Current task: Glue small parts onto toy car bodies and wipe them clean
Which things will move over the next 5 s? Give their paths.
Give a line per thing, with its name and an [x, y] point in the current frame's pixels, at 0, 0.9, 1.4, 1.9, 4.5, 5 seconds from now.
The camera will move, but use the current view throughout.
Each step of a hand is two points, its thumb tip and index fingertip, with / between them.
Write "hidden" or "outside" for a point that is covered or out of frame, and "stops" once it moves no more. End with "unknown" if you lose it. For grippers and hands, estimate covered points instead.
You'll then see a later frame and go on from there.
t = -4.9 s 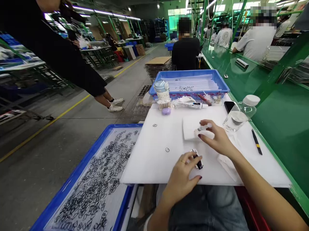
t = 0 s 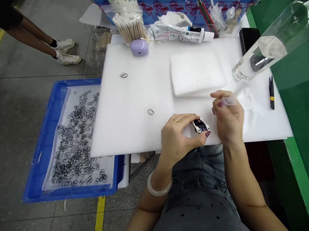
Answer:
black and white toy car: [200, 126] [201, 125] [201, 125] [202, 132] [196, 118] [196, 118]
clear glue syringe: [227, 101] [239, 110] [249, 118] [284, 90] [224, 54] [224, 54]
small black ring-shaped trim: [151, 112] [151, 112] [151, 112] [151, 112] [161, 114] [166, 116]
left hand: [204, 130]/[202, 119] [207, 128]/[202, 122] [207, 128]/[203, 122] [206, 137]/[202, 123] [157, 114]/[161, 119] [166, 119]/[168, 116]

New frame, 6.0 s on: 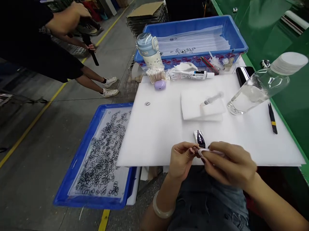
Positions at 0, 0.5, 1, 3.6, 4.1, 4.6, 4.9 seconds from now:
white tissue: [208, 152] [210, 148] [212, 160] [202, 153] [200, 149] [225, 147] [235, 152]
small black ring-shaped trim: [196, 151] [197, 151] [199, 149] [191, 150] stops
left hand: [196, 149]/[196, 146] [197, 151]/[199, 148] [201, 153]/[203, 143] [191, 151]/[189, 146] unknown
right hand: [205, 153]/[200, 153] [209, 151]/[205, 153] [201, 151]/[201, 152] [207, 154]/[199, 153] [201, 153]/[195, 151] [226, 152]/[223, 150] [232, 149]/[231, 146]

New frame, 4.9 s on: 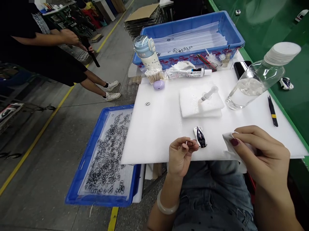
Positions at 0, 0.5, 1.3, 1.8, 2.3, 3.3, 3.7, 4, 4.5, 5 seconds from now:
white tissue: [232, 144] [254, 139] [215, 137] [213, 137] [213, 137] [235, 149] [232, 141] stops
small black ring-shaped trim: [189, 143] [189, 143] [202, 139] [200, 138] [200, 139] hidden hidden hidden hidden hidden
left hand: [187, 144]/[188, 140] [189, 145]/[187, 141] [204, 141]/[201, 136] [199, 140]/[200, 135] [198, 141]/[199, 135] [198, 141]/[201, 133] [199, 143]/[200, 133] [198, 142]/[200, 133] [198, 140]/[200, 132] [198, 143]/[200, 134]
right hand: [230, 142]/[228, 139] [276, 128]/[271, 133] [208, 137]/[210, 139] [207, 137]/[208, 138] [206, 137]/[208, 139] [208, 149]/[203, 146] [216, 139]/[213, 133] [207, 145]/[205, 142] [217, 141]/[213, 139] [220, 141]/[218, 140]

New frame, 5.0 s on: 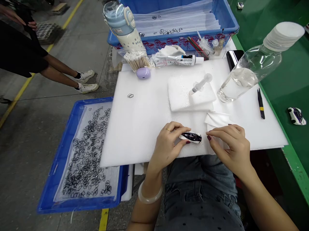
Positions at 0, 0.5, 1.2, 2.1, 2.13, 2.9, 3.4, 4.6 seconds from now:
black and white toy car: [191, 137] [254, 128] outside outside outside outside hidden hidden
black and white toy car: [296, 116] [296, 116] [303, 117] [182, 139] [183, 140] [185, 138] [196, 145] [195, 139]
clear glue syringe: [201, 83] [201, 83] [201, 83] [201, 83] [201, 83] [201, 83] [201, 86] [214, 133]
white tissue: [218, 120] [218, 120] [218, 120] [218, 120] [218, 120] [221, 134] [243, 116] [243, 116]
left hand: [189, 138]/[191, 129] [182, 134]/[184, 127] [189, 137]/[190, 129] [188, 141]/[185, 131] [188, 141]/[185, 131] [183, 146]/[189, 130] [197, 150]/[196, 134] [197, 143]/[195, 132]
right hand: [212, 136]/[210, 136] [247, 136]/[257, 122] [290, 123]/outside [277, 133]/[278, 130] [277, 133]/[279, 130] [232, 126]/[229, 116] [188, 89]/[189, 94] [222, 119]/[224, 146]

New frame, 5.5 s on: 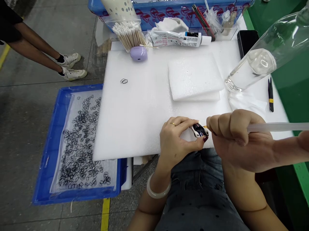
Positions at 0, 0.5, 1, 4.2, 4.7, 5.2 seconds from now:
black and white toy car: [199, 131] [198, 137] [196, 126] stops
clear glue syringe: [251, 128] [219, 69] [215, 71] stops
white tissue: [246, 102] [246, 102] [244, 125] hidden [295, 76] [243, 120]
clear bottle with white cap: [266, 56] [266, 56] [266, 56] hidden [284, 35] [284, 35]
left hand: [203, 135]/[200, 124] [196, 142]/[199, 126] [193, 134]/[198, 121] [110, 129]/[112, 122] [183, 102]/[180, 81] [184, 100]/[180, 85]
right hand: [267, 111]/[244, 146] [256, 44]/[213, 65] [237, 97]/[229, 95] unknown

